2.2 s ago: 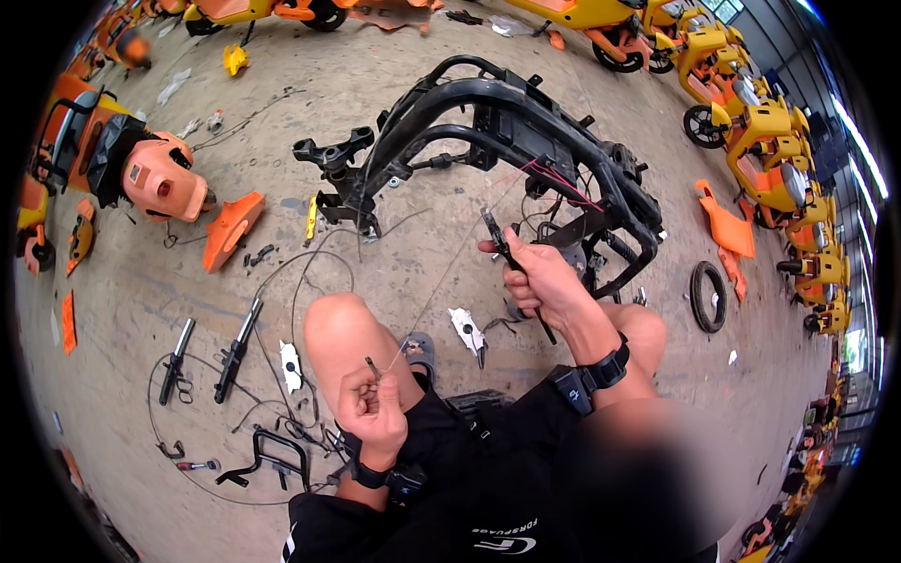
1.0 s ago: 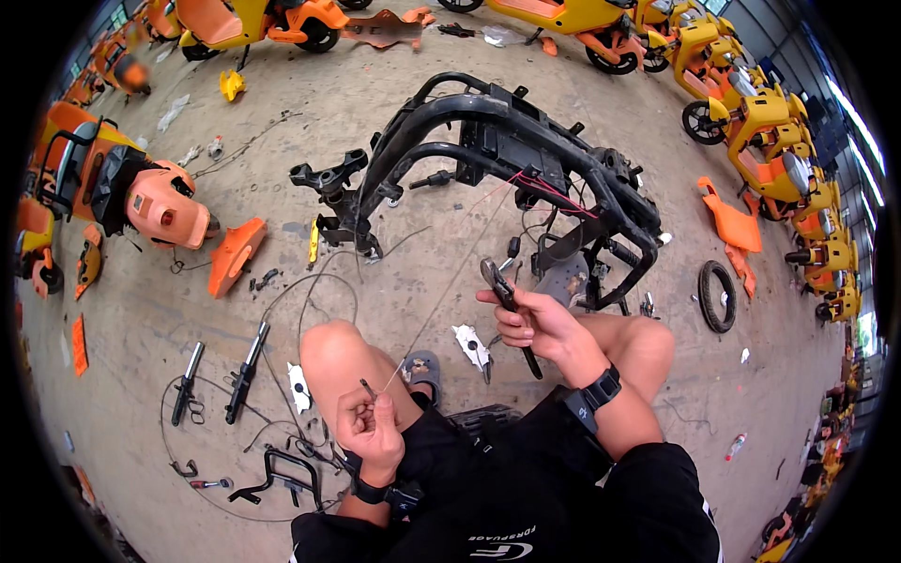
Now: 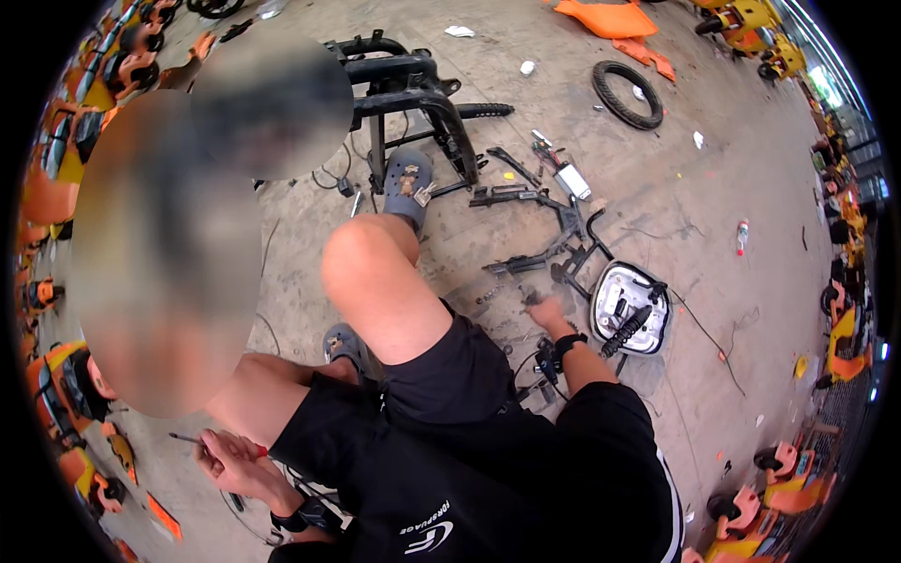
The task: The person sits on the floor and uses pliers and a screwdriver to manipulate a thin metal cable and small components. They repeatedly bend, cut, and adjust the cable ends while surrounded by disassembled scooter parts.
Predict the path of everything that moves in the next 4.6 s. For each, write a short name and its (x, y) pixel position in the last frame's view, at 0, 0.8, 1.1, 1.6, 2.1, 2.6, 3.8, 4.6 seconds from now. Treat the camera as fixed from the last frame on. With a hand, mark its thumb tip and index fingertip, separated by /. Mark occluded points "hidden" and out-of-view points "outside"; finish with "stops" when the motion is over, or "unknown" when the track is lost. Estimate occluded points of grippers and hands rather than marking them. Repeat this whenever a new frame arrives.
red-handled screwdriver: (218, 446) (253, 424) (260, 423) (262, 436) (264, 438) (263, 434) (272, 439) (273, 438)
thin metal cable: (223, 322) (215, 323) (214, 318) (204, 337) (196, 331) (209, 307) (216, 329) (211, 326)
left hand: (205, 431)/(213, 433) (253, 408)/(250, 396) (259, 406)/(249, 395) (263, 419)/(237, 403) (260, 415)/(237, 403) (259, 406)/(238, 397) (264, 415)/(248, 404) (267, 417)/(249, 405)
right hand: (528, 306)/(539, 305) (528, 245)/(513, 245) (308, 373)/(296, 363) (245, 383)/(222, 382) (237, 378)/(219, 382) (259, 377)/(247, 372) (246, 351)/(231, 349) (250, 383)/(230, 380)

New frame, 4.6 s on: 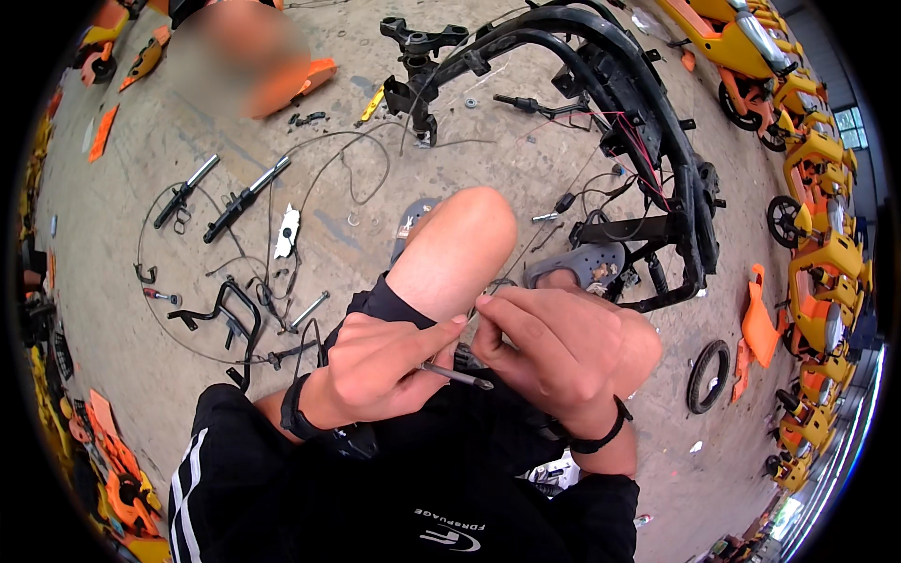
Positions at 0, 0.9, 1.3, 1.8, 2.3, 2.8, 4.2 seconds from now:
red-handled screwdriver: (428, 367) (430, 370) (430, 367) (422, 366) (425, 368) (430, 359) (404, 351)
left hand: (439, 338)/(458, 321) (446, 337)/(463, 319) (443, 341)/(458, 323) (447, 337)/(460, 316) (452, 341)/(462, 318) (446, 337)/(454, 315) (424, 342)/(432, 328)
right hand: (493, 314)/(498, 299) (497, 308)/(503, 299) (495, 307)/(502, 299) (503, 300)/(513, 284) (492, 305)/(502, 290) (503, 302)/(510, 266) (476, 320)/(429, 302)

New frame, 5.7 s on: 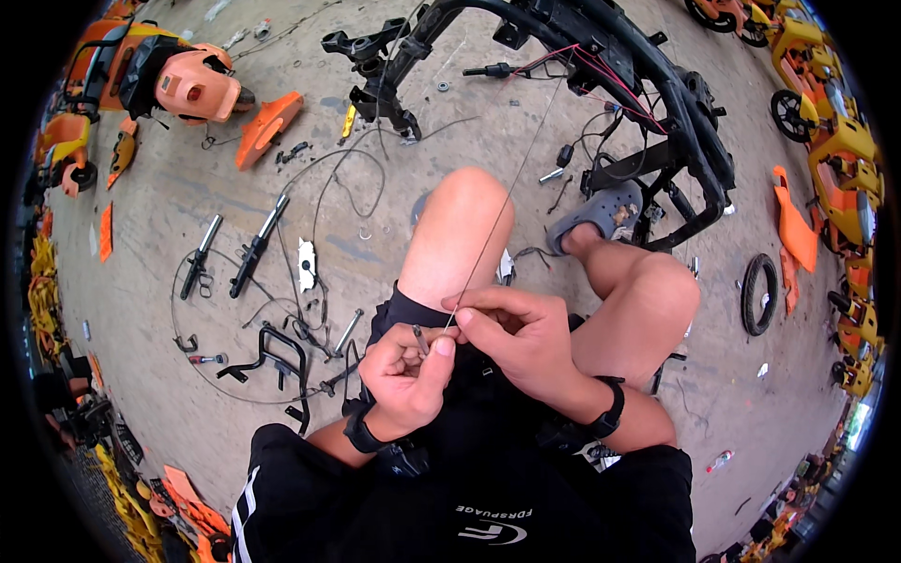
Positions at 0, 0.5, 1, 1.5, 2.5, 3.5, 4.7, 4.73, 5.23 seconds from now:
left hand: (440, 341)/(441, 345) (446, 343)/(443, 348) (449, 344)/(448, 345) (447, 342)/(444, 348) (447, 343)/(446, 345) (447, 346)/(449, 345) (447, 347)/(441, 359) (446, 347)/(447, 355) (447, 346)/(434, 367)
right hand: (463, 318)/(449, 300) (470, 309)/(464, 303) (471, 307)/(469, 300) (466, 309)/(462, 300) (470, 308)/(473, 286) (471, 315)/(475, 273) (489, 310)/(438, 248) (490, 310)/(436, 249) (482, 301)/(428, 251)

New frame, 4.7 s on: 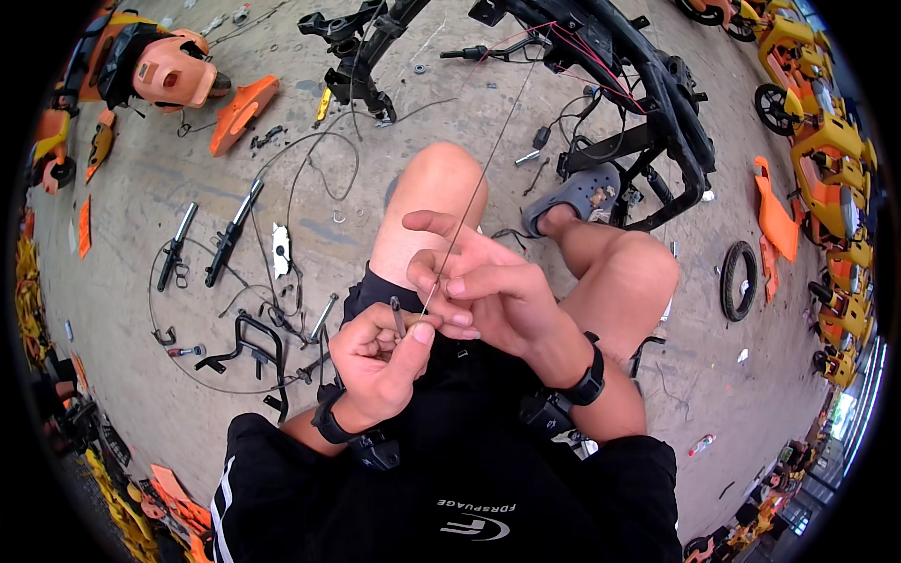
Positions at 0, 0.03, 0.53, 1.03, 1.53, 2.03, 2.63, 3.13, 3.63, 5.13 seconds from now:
red-handled screwdriver: (401, 329) (403, 329) (401, 328) (397, 326) (389, 326) (380, 322) (383, 323) (377, 311) (379, 317) (420, 293)
thin metal cable: (481, 179) (481, 179) (480, 180) (478, 174) (474, 170) (472, 167) (484, 149) (481, 129) (440, 167) (450, 183)
left hand: (418, 326)/(413, 339) (417, 326)/(418, 334) (419, 325)/(406, 347) (409, 320)/(418, 326) (401, 312)/(403, 307) (403, 308)/(396, 299) (399, 311)/(396, 311) (384, 305)/(364, 297) (355, 308)/(355, 297) (399, 303)/(390, 271)
right hand: (460, 286)/(408, 224) (461, 286)/(405, 225) (453, 277)/(398, 227) (445, 276)/(391, 230) (440, 270)/(391, 233) (435, 273)/(400, 236) (427, 286)/(411, 269) (419, 286)/(400, 266) (426, 333)/(408, 324) (455, 297)/(439, 280)

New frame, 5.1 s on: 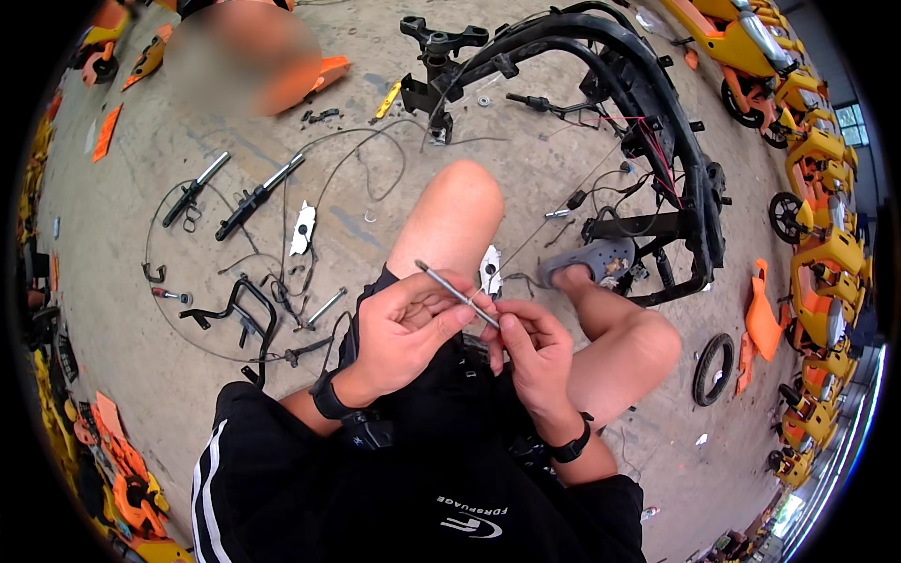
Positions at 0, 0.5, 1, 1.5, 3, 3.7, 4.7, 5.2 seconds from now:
red-handled screwdriver: (480, 312) (489, 310) (481, 306) (482, 307) (452, 275) (455, 282) (463, 310) (467, 314)
thin metal cable: (539, 229) (550, 226) (548, 221) (551, 223) (525, 211) (520, 224) (543, 225) (549, 229)
left hand: (466, 317)/(465, 287) (472, 321)/(469, 286) (465, 307)/(463, 279) (460, 310)/(471, 288) (453, 282)/(456, 261) (458, 286)/(458, 268) (463, 315)/(472, 296) (467, 318)/(474, 302)
right hand: (505, 324)/(493, 306) (518, 329)/(553, 299) (500, 328)/(502, 316) (509, 326)/(516, 314) (482, 264)/(478, 230) (516, 254)/(527, 221) (493, 290)/(466, 260) (496, 297)/(467, 266)

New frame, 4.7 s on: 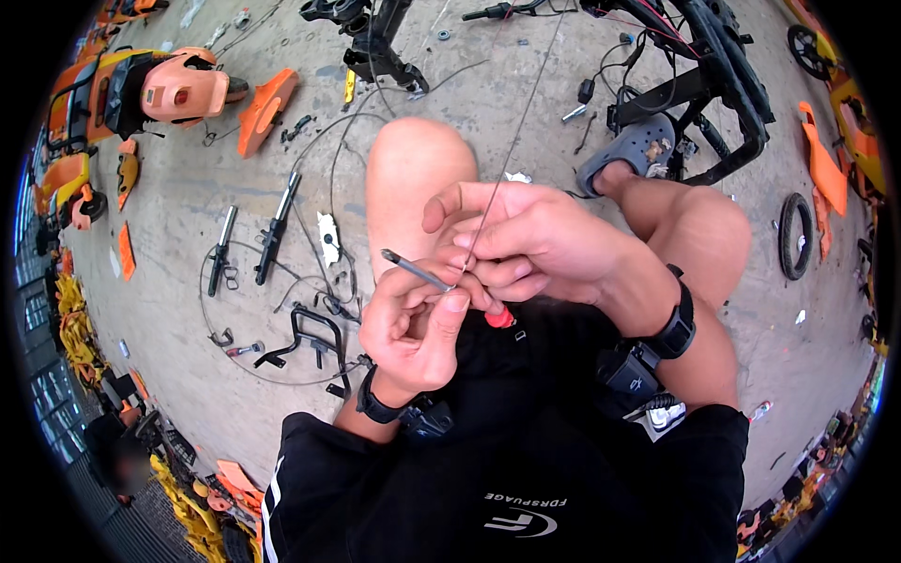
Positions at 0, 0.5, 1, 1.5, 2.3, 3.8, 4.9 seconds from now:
red-handled screwdriver: (450, 290) (458, 293) (439, 287) (455, 292) (451, 284) (478, 291) (477, 304)
thin metal cable: (512, 145) (522, 147) (504, 137) (518, 141) (495, 149) (538, 132) (557, 105)
left hand: (455, 294)/(453, 271) (462, 296)/(460, 276) (444, 289)/(440, 272) (463, 294)/(457, 275) (459, 286)/(457, 268) (482, 294)/(481, 280) (471, 298)/(483, 297)
right hand: (476, 255)/(432, 230) (482, 263)/(434, 237) (476, 231)/(443, 215) (458, 238)/(428, 242) (481, 219)/(453, 211) (561, 232)/(566, 211) (519, 285)/(539, 264)

